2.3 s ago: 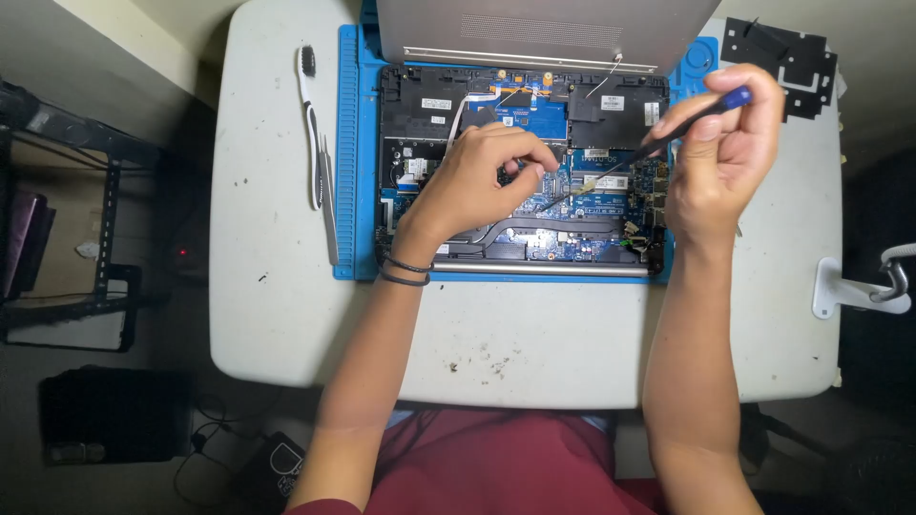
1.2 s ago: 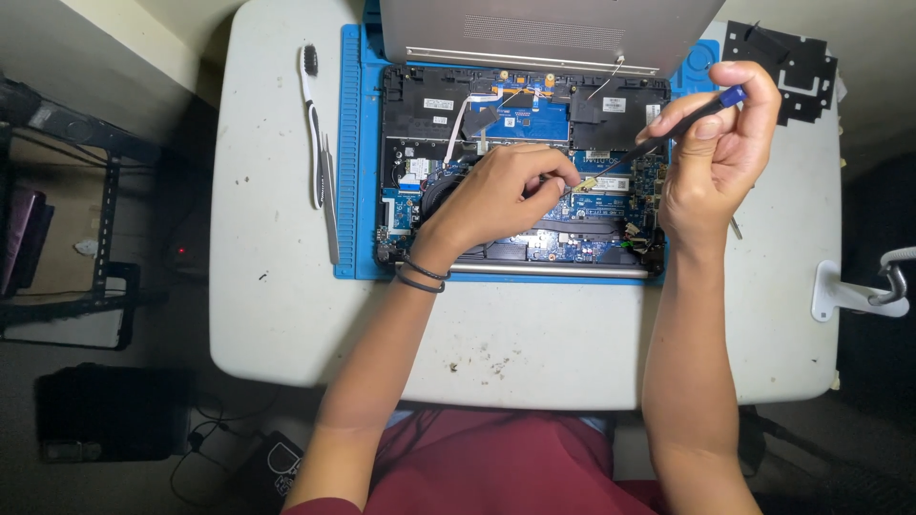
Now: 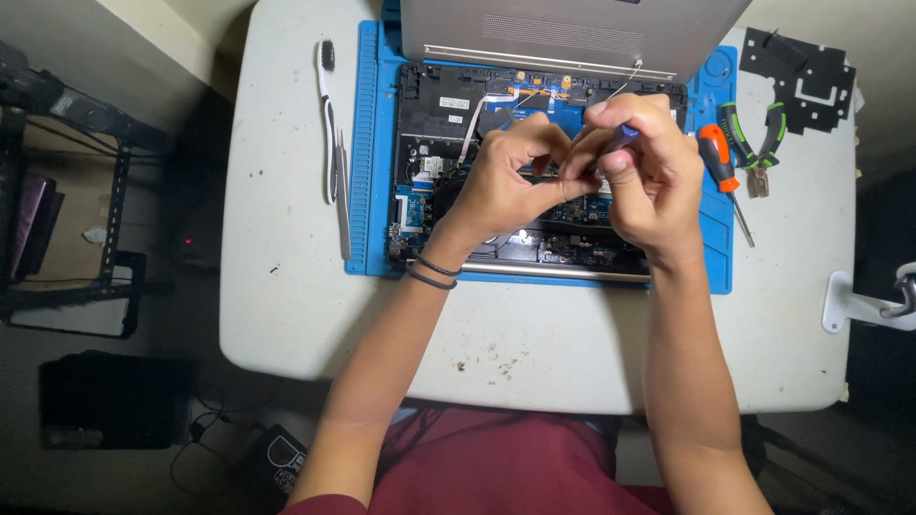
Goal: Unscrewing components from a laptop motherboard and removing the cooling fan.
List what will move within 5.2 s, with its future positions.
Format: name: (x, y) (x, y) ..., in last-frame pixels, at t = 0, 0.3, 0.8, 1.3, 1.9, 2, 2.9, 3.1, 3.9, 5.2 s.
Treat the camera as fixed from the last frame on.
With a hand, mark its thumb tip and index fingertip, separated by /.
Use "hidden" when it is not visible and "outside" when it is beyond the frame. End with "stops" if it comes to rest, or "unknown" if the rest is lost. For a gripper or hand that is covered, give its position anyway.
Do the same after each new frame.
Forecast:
black precision screwdriver with blue cap: (591, 166) (602, 161) (609, 159) (614, 157) (620, 158) (617, 161) (702, 141) (709, 138) (706, 153) (698, 164)
left hand: (597, 188)/(572, 176) (594, 182)/(609, 154) (605, 178)/(600, 165) (605, 173)/(613, 156) (610, 176)/(615, 161) (617, 181)/(599, 178) (573, 193)/(585, 194) (560, 163)/(566, 153) (614, 188)/(620, 180) (563, 192)/(579, 205)
right hand: (615, 152)/(596, 122) (616, 144)/(641, 111) (648, 148)/(653, 94) (658, 136)/(665, 89) (677, 136)/(677, 91) (631, 155)/(667, 99) (776, 112)/(850, 65) (788, 106)/(852, 64) (781, 116)/(822, 74) (756, 128)/(782, 91)

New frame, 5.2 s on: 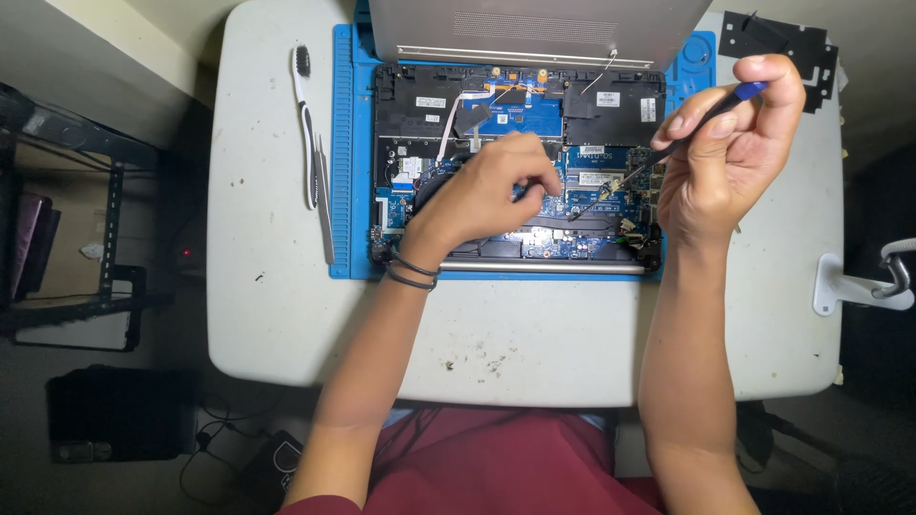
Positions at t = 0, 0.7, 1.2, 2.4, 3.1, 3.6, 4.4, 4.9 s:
black precision screwdriver with blue cap: (666, 152) (620, 159) (579, 180) (556, 184) (557, 178) (561, 168) (622, 139) (583, 165)
left hand: (539, 186)/(554, 199) (514, 172)/(532, 184) (514, 177)/(534, 181) (557, 202)/(544, 183) (561, 200)/(544, 174) (528, 166)/(551, 143) (511, 174)/(520, 166) (504, 186)/(516, 184)
right hand: (718, 113)/(744, 74) (676, 127)/(695, 92) (624, 151)/(628, 118) (593, 186)/(580, 139) (575, 179)/(582, 116) (574, 149)/(603, 100) (665, 102)/(722, 56) (610, 134)/(646, 84)

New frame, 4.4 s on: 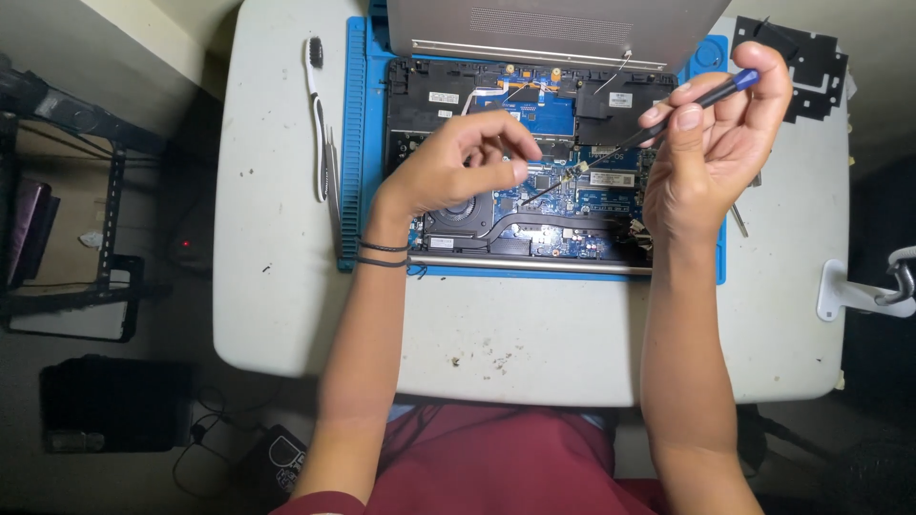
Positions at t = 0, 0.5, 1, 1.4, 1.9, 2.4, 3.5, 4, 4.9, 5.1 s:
black precision screwdriver with blue cap: (640, 137) (602, 161) (592, 167) (575, 186) (577, 187) (585, 178) (648, 129) (657, 135) (746, 151) (741, 152)
left hand: (528, 169)/(536, 161) (518, 182)/(530, 180) (516, 185)/(527, 186) (544, 188)/(565, 176) (573, 215)/(574, 180) (573, 179)/(576, 172) (574, 166)/(567, 142) (584, 167)/(578, 139) (575, 151)/(572, 140) (576, 153)/(574, 141)
right hand: (686, 101)/(744, 56) (631, 131)/(668, 82) (614, 136)/(645, 97) (600, 168)/(626, 121) (587, 175)/(622, 118) (612, 155)/(638, 93) (704, 99)/(751, 54) (721, 100)/(762, 56) (833, 110)/(831, 79) (824, 109)/(826, 78)

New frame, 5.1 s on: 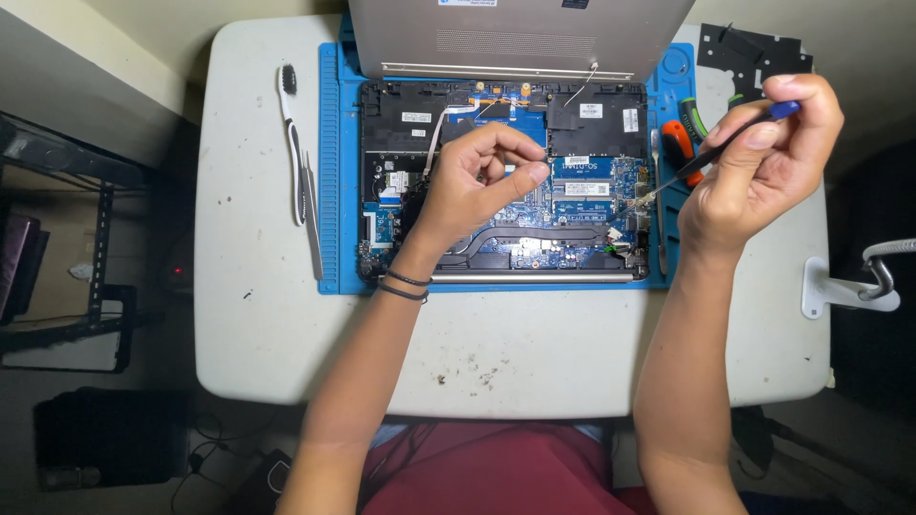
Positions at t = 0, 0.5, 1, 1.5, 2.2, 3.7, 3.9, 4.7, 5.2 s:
black precision screwdriver with blue cap: (698, 163) (693, 166) (689, 168) (674, 175) (676, 179) (672, 174) stops
left hand: (541, 170)/(539, 158) (546, 173)/(545, 163) (547, 175)/(546, 164) (594, 181)/(616, 155) (671, 198)/(631, 187) (667, 186)/(671, 168) (663, 185)/(675, 162) (665, 188)/(676, 165) (670, 188)/(647, 178)
right hand: (772, 119)/(773, 89) (758, 128)/(760, 100) (755, 128)/(755, 102) (700, 160)/(708, 134) (729, 168)/(716, 135) (728, 178)/(715, 134) (735, 141)/(726, 117) (693, 147)/(717, 103) (731, 135)/(729, 99)

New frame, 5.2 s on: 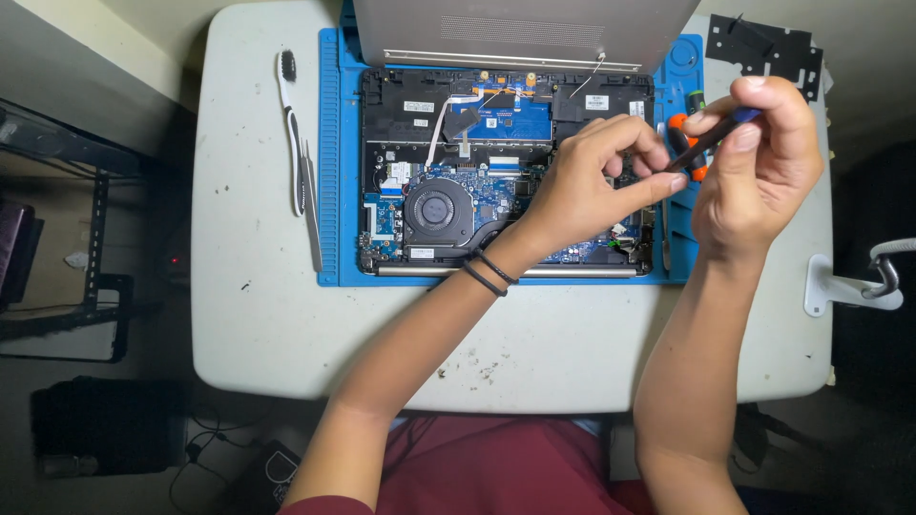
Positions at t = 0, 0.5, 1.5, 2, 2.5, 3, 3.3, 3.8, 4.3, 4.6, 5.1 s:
black precision screwdriver with blue cap: (681, 160) (723, 141) (664, 144) (651, 156) (635, 167) (621, 169) (617, 174) (622, 171) (622, 166) stops
left hand: (679, 181)/(655, 171) (594, 207)/(612, 191) (584, 171)/(597, 147) (592, 177)/(603, 169) (600, 179)/(611, 176) (607, 182)/(628, 158) (617, 190)/(598, 177) (624, 190)/(619, 171) (615, 182)/(620, 162) stops
right hand: (744, 128)/(743, 90) (803, 97)/(847, 58) (735, 103)/(767, 71) (718, 118)/(733, 92) (699, 132)/(708, 113) (644, 163)/(654, 144) (657, 158)/(646, 144) (638, 157)/(654, 127) (674, 148)/(672, 114) (688, 140)/(676, 117) (672, 139)/(680, 103)

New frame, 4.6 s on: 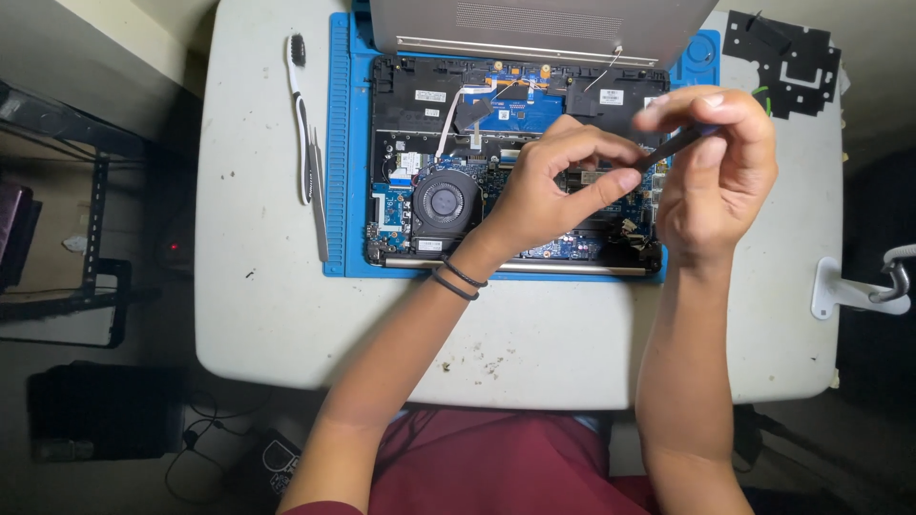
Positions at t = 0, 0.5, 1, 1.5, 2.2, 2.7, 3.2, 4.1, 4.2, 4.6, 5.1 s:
black precision screwdriver with blue cap: (646, 162) (646, 159) (648, 158) (671, 146) (710, 136) (660, 138) (666, 157) (638, 177) (633, 176) (627, 172) (616, 184)
left hand: (633, 178)/(638, 163) (633, 172)/(643, 161) (635, 178)/(634, 166) (583, 161)/(609, 162) (563, 190)/(573, 192) (579, 172)/(591, 167) (584, 169)/(588, 168) (617, 188)/(635, 182) (617, 190)/(640, 192) (617, 195)/(625, 182) (613, 203)/(614, 188)
right hand: (714, 137)/(701, 113) (696, 135)/(705, 99) (666, 145)/(701, 97) (730, 110)/(777, 74) (797, 93)/(864, 58) (732, 95)/(785, 56) (724, 113)/(750, 80) (690, 141)/(700, 117) (670, 149)/(688, 123) (650, 149)/(672, 130) (660, 167)/(653, 142)

